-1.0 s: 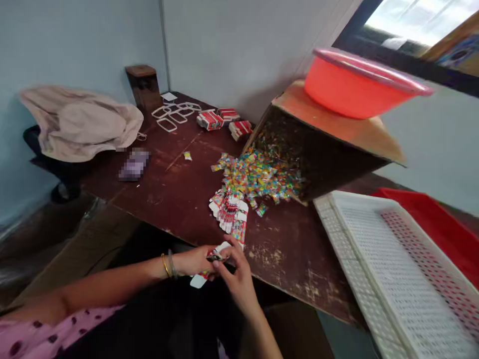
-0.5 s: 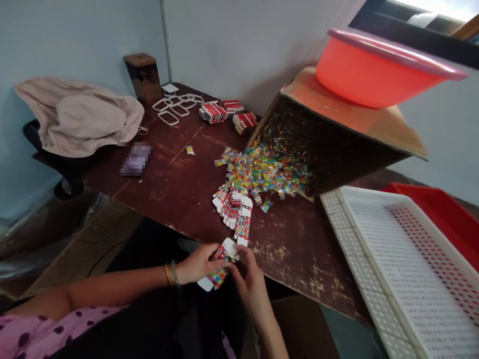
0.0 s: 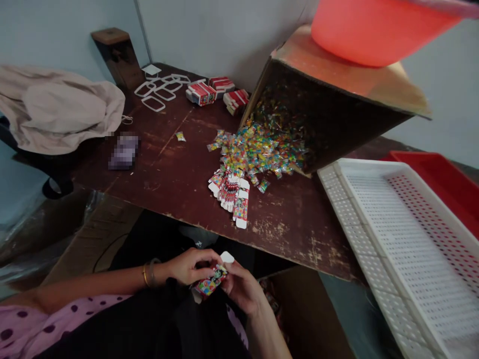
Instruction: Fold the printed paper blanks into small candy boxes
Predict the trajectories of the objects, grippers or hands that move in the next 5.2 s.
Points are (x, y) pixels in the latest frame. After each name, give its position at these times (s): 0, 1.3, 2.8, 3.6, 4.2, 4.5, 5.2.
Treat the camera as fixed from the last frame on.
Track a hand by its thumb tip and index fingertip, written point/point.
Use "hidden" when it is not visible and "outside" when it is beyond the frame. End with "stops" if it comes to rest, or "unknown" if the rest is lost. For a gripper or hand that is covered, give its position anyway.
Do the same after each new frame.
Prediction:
printed paper candy box: (211, 280) (179, 269) (222, 245) hidden hidden hidden hidden
printed paper candy box: (241, 207) (241, 207) (241, 207) (241, 207) (221, 220) (212, 242) (214, 255)
left hand: (215, 271)/(221, 268) (174, 275)/(180, 259) (223, 244)/(230, 247) (231, 253)/(238, 246) (219, 222)/(226, 220) (225, 246)/(230, 238) (230, 267)/(219, 259)
right hand: (226, 267)/(224, 262) (260, 196)/(261, 188) (223, 244)/(220, 236) (275, 280)/(268, 273) (232, 235)/(222, 223) (223, 237)/(220, 229) (220, 252)/(218, 255)

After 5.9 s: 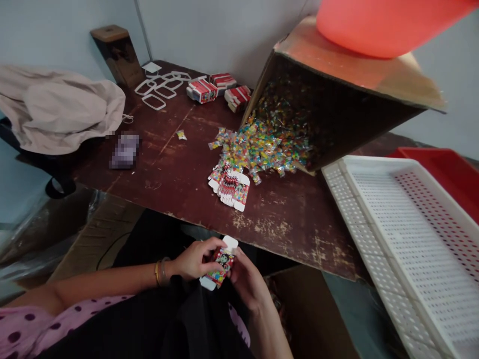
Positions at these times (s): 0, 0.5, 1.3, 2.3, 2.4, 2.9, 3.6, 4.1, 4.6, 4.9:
printed paper candy box: (220, 264) (205, 282) (192, 274) (214, 246) (212, 248) (214, 249) (215, 240) hidden hidden hidden
left hand: (221, 270)/(225, 249) (214, 263)/(220, 279) (197, 274)/(204, 260) (220, 261)/(223, 250) (221, 263)/(223, 250) (223, 240)/(225, 250) (218, 244)/(224, 239) (230, 246)/(236, 240) (224, 233)/(227, 232) (225, 229)/(228, 231)
right hand: (234, 251)/(228, 249) (217, 256)/(211, 272) (256, 191)/(251, 182) (223, 241)/(222, 242) (220, 244)/(218, 243) (218, 241)/(221, 236) (223, 234)/(217, 228) (281, 279)/(273, 270) (244, 196)/(240, 192) (241, 199)/(239, 196)

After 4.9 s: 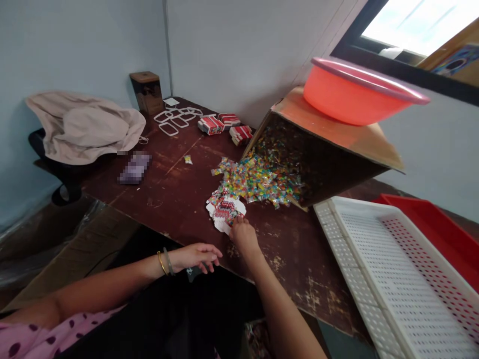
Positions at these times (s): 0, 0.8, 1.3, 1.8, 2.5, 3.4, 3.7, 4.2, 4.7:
printed paper candy box: (235, 218) (209, 262) (214, 271) (206, 316) (197, 319) (178, 301) (206, 261) (209, 265) (210, 268)
small clear candy packet: (276, 204) (276, 204) (276, 204) (276, 204) (276, 204) (268, 212) (240, 271) (237, 255) hidden
left hand: (219, 257)/(222, 258) (217, 273)/(215, 269) (219, 266)/(217, 257) (207, 309)/(216, 291) (206, 295)/(211, 301) (166, 315)/(171, 297) (212, 270)/(215, 259) (215, 278)/(221, 263) (217, 248)/(220, 268)
right hand: (237, 227)/(235, 223) (209, 265)/(210, 261) (224, 265)/(231, 260) (221, 300)/(219, 300) (208, 290)/(201, 307) (264, 223)/(269, 214) (242, 286)/(239, 273) (240, 256)/(239, 254) (226, 262)/(222, 257)

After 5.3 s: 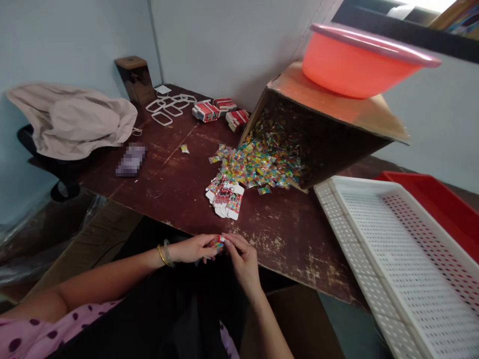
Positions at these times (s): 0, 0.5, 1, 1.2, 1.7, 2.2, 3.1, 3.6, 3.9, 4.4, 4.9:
printed paper candy box: (235, 201) (235, 201) (235, 201) (235, 197) (214, 239) (209, 247) (205, 289) (197, 287) (192, 288) (193, 239) (215, 242)
small clear candy packet: (264, 189) (264, 189) (264, 189) (264, 189) (264, 189) (264, 189) (264, 189) (264, 189) (264, 189) (251, 208) (231, 234)
left hand: (221, 251)/(223, 250) (231, 256)/(230, 254) (229, 245)/(234, 245) (225, 247)/(228, 248) (221, 244)/(224, 239) (214, 258)/(216, 253) (210, 281)/(212, 281) (197, 284)/(214, 265) (200, 279)/(211, 263) (198, 245)/(197, 239) (225, 251)/(224, 243)
right hand: (225, 242)/(220, 236) (229, 253)/(227, 238) (252, 238)/(247, 225) (235, 207)/(231, 194) (219, 243)/(215, 233) (214, 245)/(214, 244) (212, 285)/(211, 278) (204, 269)/(196, 270) (218, 255)/(212, 248) (236, 244)/(240, 227) (233, 232)/(231, 234)

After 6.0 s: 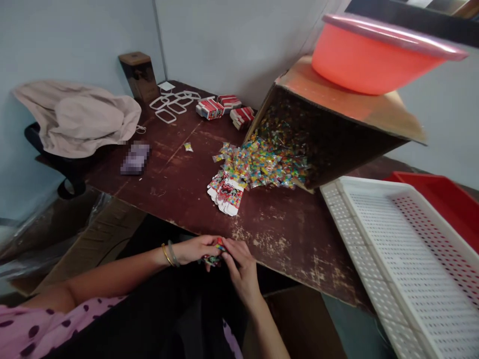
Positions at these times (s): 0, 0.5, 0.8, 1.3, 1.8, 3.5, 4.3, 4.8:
printed paper candy box: (234, 198) (234, 198) (234, 195) (212, 246) (202, 271) (199, 287) (214, 240) (215, 249)
left hand: (226, 255)/(230, 252) (225, 240)/(229, 239) (217, 228)/(222, 229) (220, 250)/(221, 246) (209, 276)/(213, 278) (204, 281)/(218, 269) (221, 245)/(223, 237) (223, 244)/(227, 248)
right hand: (224, 249)/(219, 238) (247, 223)/(246, 207) (236, 206)/(231, 199) (221, 237)/(221, 231) (211, 262)/(212, 264) (221, 261)/(214, 252) (239, 259)/(236, 251) (229, 245)/(224, 240)

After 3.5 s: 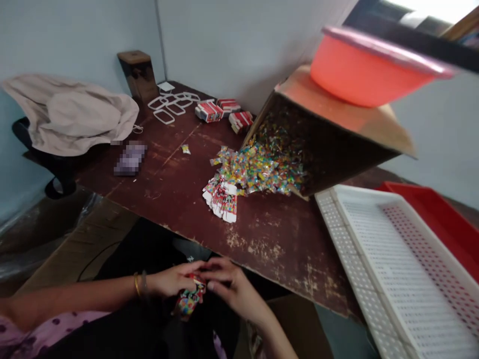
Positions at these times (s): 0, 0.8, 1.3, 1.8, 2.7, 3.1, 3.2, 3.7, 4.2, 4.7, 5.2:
printed paper candy box: (191, 296) (208, 246) (209, 257) (206, 255) hidden hidden hidden hidden hidden hidden hidden
printed paper candy box: (231, 203) (231, 203) (231, 203) (231, 203) (232, 200) (213, 227) (215, 237) (208, 265) (215, 277) (196, 302) (191, 299)
left hand: (196, 290)/(211, 277) (215, 252)/(218, 243) (217, 251)/(221, 255) (216, 245)/(222, 251) (221, 245)/(224, 243) (215, 233)/(218, 230) (217, 246)/(219, 239) (217, 271)/(218, 266) (220, 269)/(221, 252) (207, 286)/(212, 269) (191, 295)/(211, 273)
right hand: (215, 269)/(208, 259) (233, 267)/(230, 258) (223, 252)/(219, 246) (219, 250)/(213, 240) (235, 213)/(232, 198) (222, 238)/(216, 227) (220, 240)/(217, 228) (216, 259)/(215, 258) (234, 265)/(234, 269) (208, 290)/(205, 293) (200, 297)/(190, 285)

